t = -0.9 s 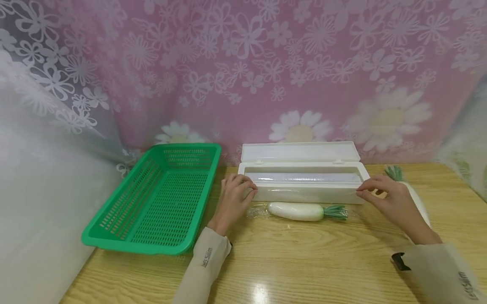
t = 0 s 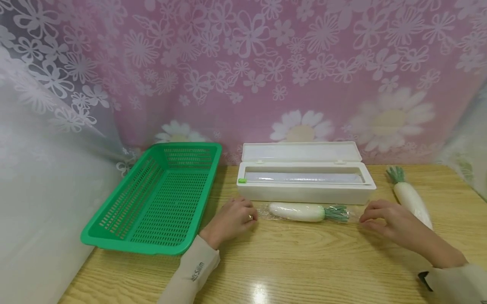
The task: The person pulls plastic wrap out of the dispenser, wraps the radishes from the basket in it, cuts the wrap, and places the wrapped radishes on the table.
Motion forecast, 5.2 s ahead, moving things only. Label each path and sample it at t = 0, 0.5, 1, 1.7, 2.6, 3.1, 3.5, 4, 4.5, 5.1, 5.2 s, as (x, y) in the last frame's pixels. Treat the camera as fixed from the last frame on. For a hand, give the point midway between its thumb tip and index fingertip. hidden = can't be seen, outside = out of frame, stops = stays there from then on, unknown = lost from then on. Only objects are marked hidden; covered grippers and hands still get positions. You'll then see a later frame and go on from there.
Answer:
white radish with green leaves: (306, 213) (305, 209) (305, 210) (305, 214) (309, 220) (308, 222) (307, 222) (306, 218) (306, 215) (318, 217) (324, 217)
sheet of clear plastic wrap: (307, 214) (307, 207) (307, 210) (306, 214) (309, 221) (308, 222) (308, 221) (307, 218) (307, 215) (318, 217) (325, 217)
left hand: (262, 221) (265, 206) (276, 210) (271, 209) (273, 218) (270, 220) (272, 217) (275, 210) (284, 212) (293, 217) (299, 218)
right hand: (363, 224) (363, 201) (351, 210) (348, 213) (356, 221) (355, 221) (354, 223) (352, 221) (353, 217) (361, 213) (367, 213)

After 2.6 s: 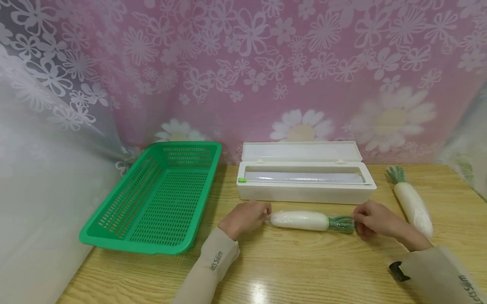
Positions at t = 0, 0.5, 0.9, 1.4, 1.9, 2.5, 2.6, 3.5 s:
white radish with green leaves: (309, 220) (309, 222) (307, 221) (306, 218) (306, 215) (318, 217) (325, 217) (374, 211)
sheet of clear plastic wrap: (310, 220) (309, 222) (308, 221) (307, 218) (307, 215) (319, 217) (325, 217) (373, 211)
left hand: (273, 218) (270, 219) (272, 217) (275, 209) (284, 212) (294, 217) (300, 218) (354, 225)
right hand: (357, 221) (355, 221) (355, 223) (352, 221) (353, 217) (362, 213) (368, 213) (409, 185)

